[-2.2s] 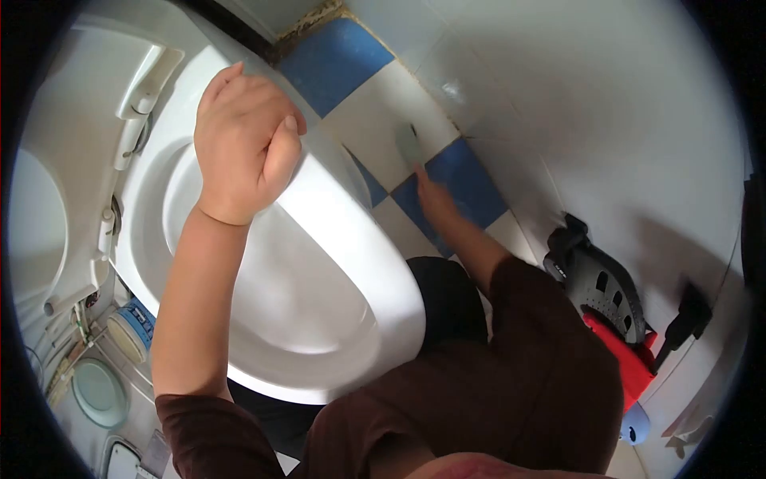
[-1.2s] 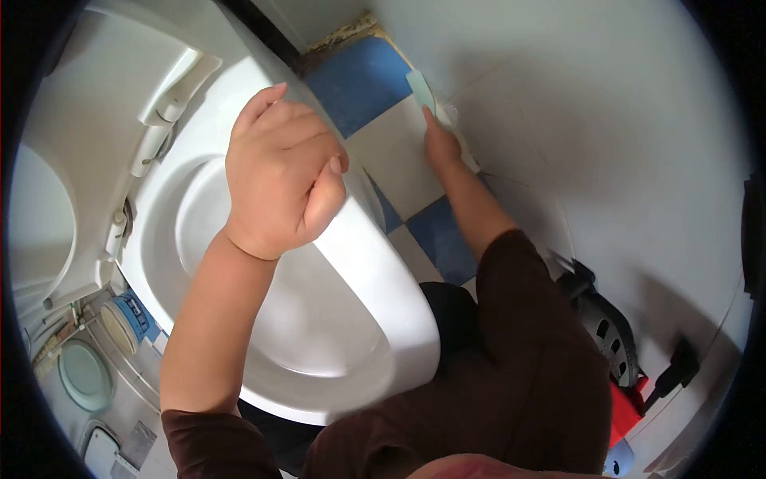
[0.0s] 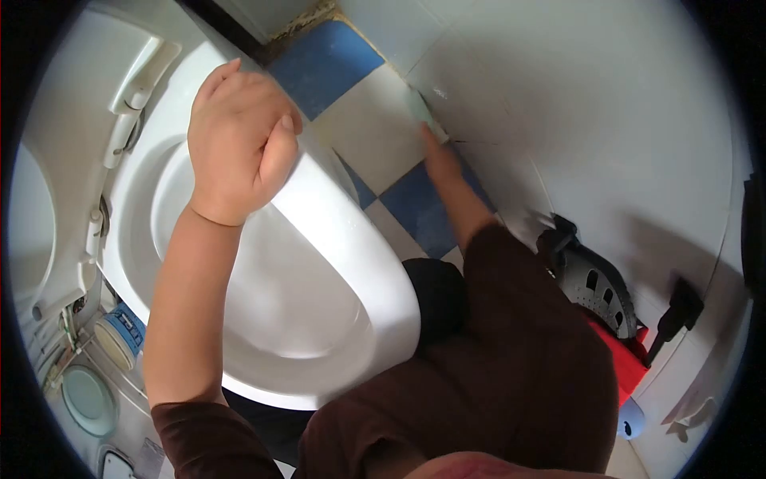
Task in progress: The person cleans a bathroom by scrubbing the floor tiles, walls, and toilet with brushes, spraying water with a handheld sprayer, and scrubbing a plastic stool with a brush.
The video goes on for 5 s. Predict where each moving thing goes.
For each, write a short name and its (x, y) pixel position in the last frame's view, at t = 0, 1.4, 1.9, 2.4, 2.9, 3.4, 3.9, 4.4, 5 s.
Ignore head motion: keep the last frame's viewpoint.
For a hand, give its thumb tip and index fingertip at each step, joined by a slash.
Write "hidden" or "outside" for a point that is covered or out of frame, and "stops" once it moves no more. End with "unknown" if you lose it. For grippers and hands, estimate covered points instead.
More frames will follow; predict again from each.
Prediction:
pale green scrub brush: (421, 115) (309, 46) (310, 54) (389, 72) (438, 134) (407, 192) (439, 144) (337, 149) (339, 151)
right hand: (429, 147)/(427, 127) (311, 71)/(312, 51) (316, 78)/(317, 63) (396, 93)/(409, 99) (451, 172)/(449, 154) (411, 216)/(416, 209) (441, 166)/(436, 158) (352, 174)/(343, 158) (350, 164)/(338, 151)

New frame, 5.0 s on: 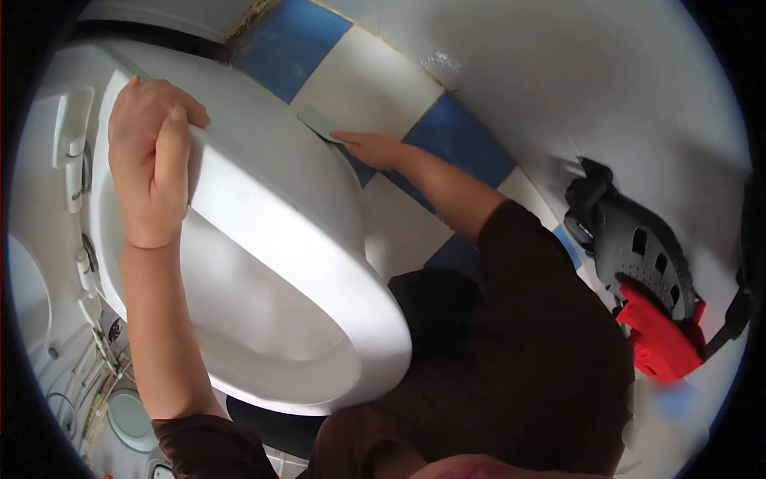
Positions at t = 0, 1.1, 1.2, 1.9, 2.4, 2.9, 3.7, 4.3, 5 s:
pale green scrub brush: (323, 128) (257, 49) (245, 67) (305, 115) (326, 114) (427, 82) (411, 39) outside outside
left hand: (178, 109)/(186, 123) (175, 108)/(181, 125) (175, 107)/(184, 122) (171, 115)/(185, 125) (171, 117)/(184, 124) (163, 115)/(177, 128) (160, 123)/(177, 134) (153, 125)/(168, 134) (161, 121)/(173, 129)
right hand: (337, 139)/(323, 128) (264, 75)/(259, 57) (266, 81)/(254, 66) (337, 139)/(318, 123) (351, 134)/(347, 121) (435, 116)/(434, 98) (424, 70)/(433, 76) (452, 32)/(462, 46) (347, 6)/(359, 16)

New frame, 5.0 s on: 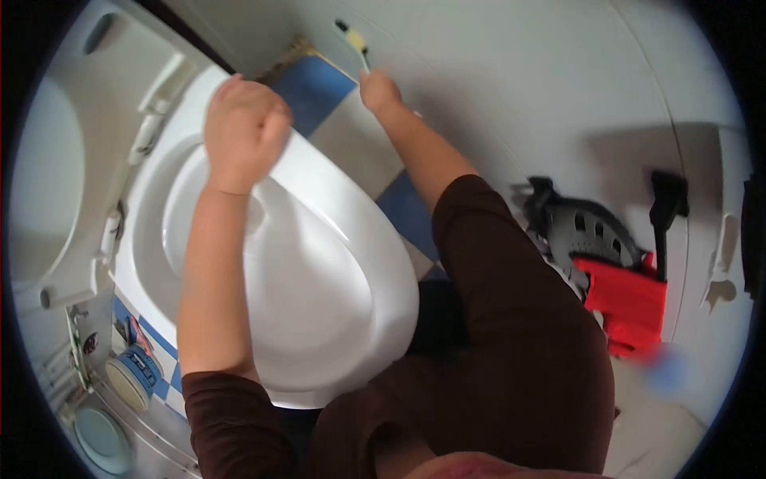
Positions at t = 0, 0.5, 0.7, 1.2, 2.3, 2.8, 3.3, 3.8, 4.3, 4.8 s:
pale green scrub brush: (357, 50) (402, 135) (469, 209) (469, 209) (382, 197) (427, 278) (416, 341) (372, 394) (375, 449) (380, 455)
left hand: (276, 108)/(275, 118) (280, 102)/(278, 112) (281, 103)/(278, 112) (275, 101)/(272, 110) (282, 104)/(281, 112) (291, 116)/(296, 103) (341, 372)/(329, 348) (344, 373)/(323, 355) (326, 336)/(297, 306) (297, 298)/(264, 267)
right hand: (364, 70)/(370, 79) (412, 149)/(412, 164) (466, 212)/(459, 223) (465, 229)/(470, 220) (390, 209)/(395, 228) (430, 288)/(417, 299) (415, 359)/(402, 363) (366, 415)/(363, 408) (364, 448)/(359, 443) (379, 458)/(377, 454)

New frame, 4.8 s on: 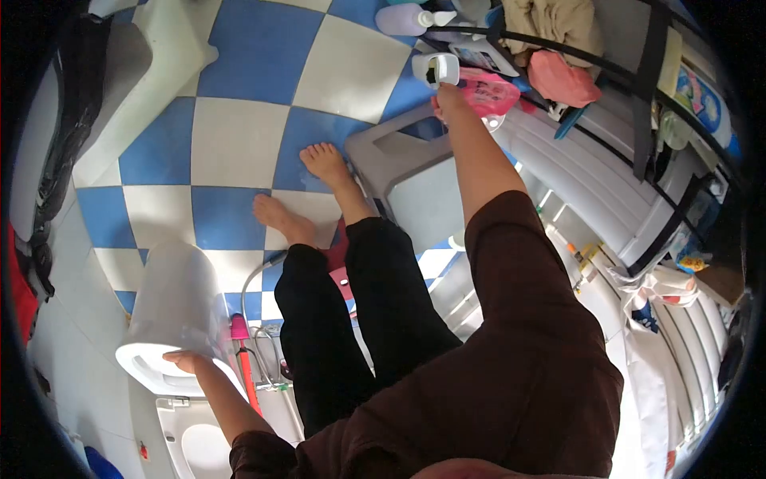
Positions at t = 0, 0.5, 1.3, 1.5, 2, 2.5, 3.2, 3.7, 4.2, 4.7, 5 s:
pale green scrub brush: (436, 79) (465, 107) (119, 256) (95, 273) (101, 278) (111, 295) (118, 300) (132, 318) (130, 314) (114, 296) (119, 306)
right hand: (439, 84)/(434, 84) (469, 113)/(463, 117) (131, 261)/(135, 259) (101, 275)/(101, 265) (103, 265)/(100, 270) (109, 288)/(109, 288) (115, 289)/(116, 292) (135, 312)/(135, 312) (129, 303)/(129, 304) (112, 282)/(113, 288) (115, 293)/(117, 298)

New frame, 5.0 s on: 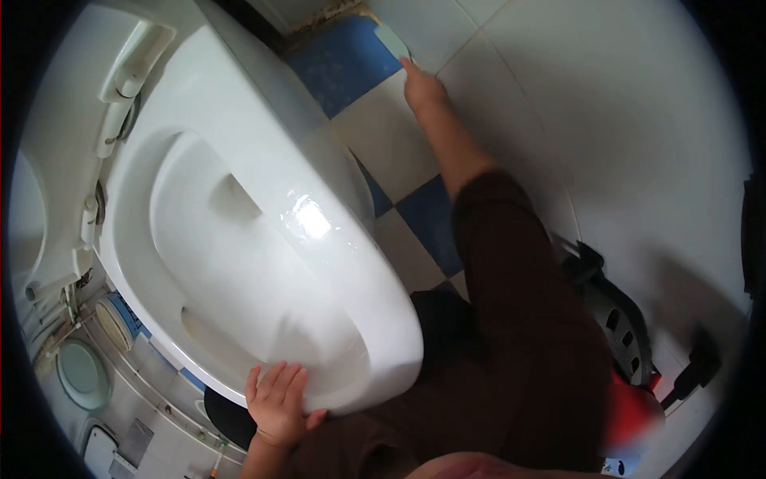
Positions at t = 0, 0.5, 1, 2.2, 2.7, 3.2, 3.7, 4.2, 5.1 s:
pale green scrub brush: (396, 48) (422, 79) (378, 64) (235, 10) (318, 92) (343, 144) (325, 103) (349, 140) (406, 224)
right hand: (413, 80)/(404, 62) (442, 117)/(445, 109) (386, 97)/(380, 85) (273, 37)/(253, 22) (325, 115)/(312, 101) (371, 180)/(354, 160) (342, 132)/(333, 118) (362, 163)/(351, 146) (402, 252)/(405, 238)

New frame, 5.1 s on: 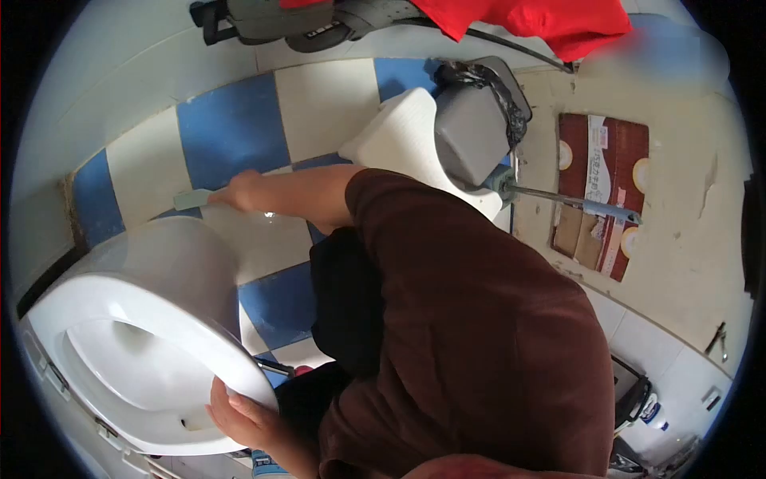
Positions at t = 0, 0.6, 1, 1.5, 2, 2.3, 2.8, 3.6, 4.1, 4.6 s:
pale green scrub brush: (201, 198) (208, 105) (136, 132) (91, 164) (195, 106) (280, 94) (188, 118) (177, 129) (179, 138) (205, 101)
right hand: (223, 211)/(221, 200) (231, 118)/(231, 114) (167, 121)/(154, 115) (109, 166)/(104, 159) (234, 110)/(209, 108) (288, 124)/(282, 106) (172, 128)/(163, 132) (164, 135)/(159, 141) (185, 151)/(188, 161) (220, 103)/(237, 101)

